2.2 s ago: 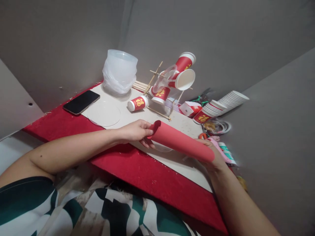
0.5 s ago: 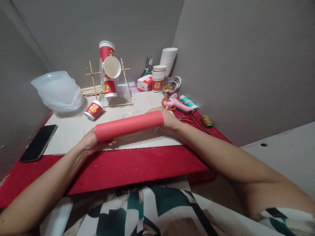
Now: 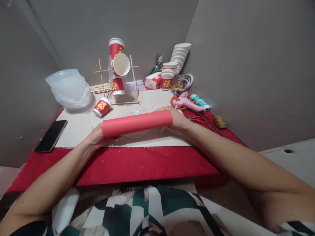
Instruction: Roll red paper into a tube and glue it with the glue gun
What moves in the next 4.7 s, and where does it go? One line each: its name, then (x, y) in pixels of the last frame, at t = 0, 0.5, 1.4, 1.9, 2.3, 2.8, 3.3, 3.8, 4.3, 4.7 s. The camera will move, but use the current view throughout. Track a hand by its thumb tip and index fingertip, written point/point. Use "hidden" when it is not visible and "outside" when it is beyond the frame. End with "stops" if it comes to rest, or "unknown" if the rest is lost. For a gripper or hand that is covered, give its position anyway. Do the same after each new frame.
red paper tube: (137, 123) (138, 125) (140, 123) (143, 116) (143, 116) (141, 119) (143, 112) (137, 126) (135, 125) (135, 125)
right hand: (154, 121)/(149, 117) (153, 122)/(151, 118) (153, 121)/(155, 119) unknown

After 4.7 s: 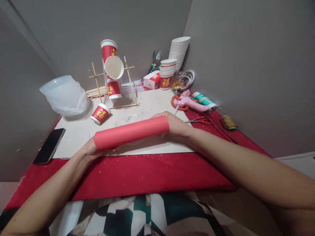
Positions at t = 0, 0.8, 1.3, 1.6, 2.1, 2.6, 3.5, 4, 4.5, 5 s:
red paper tube: (131, 132) (134, 132) (135, 131) (135, 128) (137, 126) (141, 118) (140, 124) (138, 127) (137, 128) (134, 131)
left hand: (115, 140)/(116, 137) (115, 140)/(117, 137) (114, 140)/(117, 136) (114, 138)/(117, 134) (114, 135)/(119, 134) (105, 127)/(111, 127) (108, 130)/(107, 134) (110, 131)/(112, 134) (112, 135)/(115, 133) (115, 142)/(117, 138)
right hand: (154, 130)/(150, 129) (155, 131)/(153, 132) (155, 130)/(152, 129) (154, 129)/(150, 128) (155, 127)/(155, 127) (155, 122)/(155, 120) (154, 125)/(156, 127) (155, 130)/(157, 128) (154, 131)/(154, 130) (154, 133)/(155, 132)

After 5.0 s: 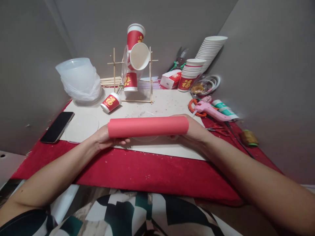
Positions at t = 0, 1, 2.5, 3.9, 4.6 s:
red paper tube: (148, 127) (138, 113) (138, 113) (136, 110) (147, 124)
left hand: (126, 134)/(129, 130) (121, 124)/(123, 120) (124, 125)/(125, 122) (122, 122)/(121, 119) (129, 132)/(129, 131)
right hand: (170, 132)/(171, 132) (191, 95)/(191, 86) (151, 142)/(154, 105) (164, 132)/(154, 121) (173, 125)/(163, 102)

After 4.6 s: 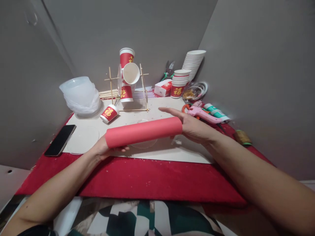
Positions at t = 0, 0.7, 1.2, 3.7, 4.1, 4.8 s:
red paper tube: (144, 132) (152, 132) (152, 133) (153, 131) (153, 135) (151, 135)
left hand: (127, 140)/(128, 140) (126, 138)/(128, 139) (126, 135)/(129, 138) (118, 133)/(122, 120) (119, 138)/(124, 133) (129, 141)/(130, 132)
right hand: (167, 131)/(157, 110) (167, 134)/(165, 132) (164, 132)/(162, 130) unknown

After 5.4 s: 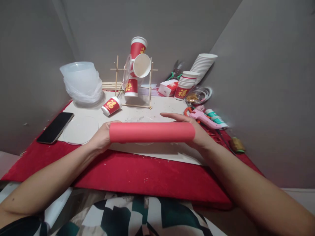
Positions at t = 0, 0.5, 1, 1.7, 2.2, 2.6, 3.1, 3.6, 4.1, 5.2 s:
left hand: (129, 135)/(127, 132) (121, 132)/(121, 125) (124, 135)/(124, 126) (128, 138)/(127, 132) (128, 134)/(127, 132) (126, 132)/(126, 133) (126, 132)/(126, 132) (123, 129)/(126, 135) (128, 135)/(127, 125) (127, 142)/(141, 136)
right hand: (167, 128)/(159, 115) (172, 128)/(167, 121) (175, 129)/(170, 123) (177, 130)/(173, 125) (171, 129)/(166, 126) (173, 132)/(169, 130) (171, 131)/(165, 132) (173, 131)/(169, 129) (174, 120)/(173, 116) (171, 119)/(171, 121)

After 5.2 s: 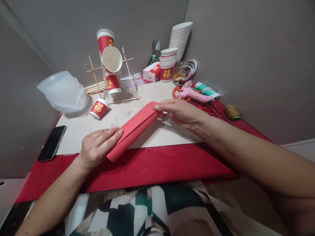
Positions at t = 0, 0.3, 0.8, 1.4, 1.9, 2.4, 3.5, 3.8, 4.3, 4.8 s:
red paper tube: (134, 130) (136, 117) (139, 104) (132, 113) (130, 112) (128, 110) (127, 108) (128, 109) (130, 114) (131, 116)
left hand: (114, 142)/(125, 133) (109, 133)/(115, 117) (98, 118)/(104, 119) (111, 126)/(116, 131) (111, 124)/(117, 127) (112, 125)/(114, 126) (110, 126)/(111, 130) (109, 129)/(111, 138) (108, 141)/(109, 139) (106, 139)/(111, 138)
right hand: (152, 108)/(153, 110) (156, 101)/(158, 101) (162, 93)/(164, 91) (155, 101)/(154, 98) (152, 105)/(152, 102) (152, 104)/(149, 103) (153, 105)/(154, 107) (154, 111)/(155, 109) (158, 111)/(161, 103) (161, 112)/(165, 109)

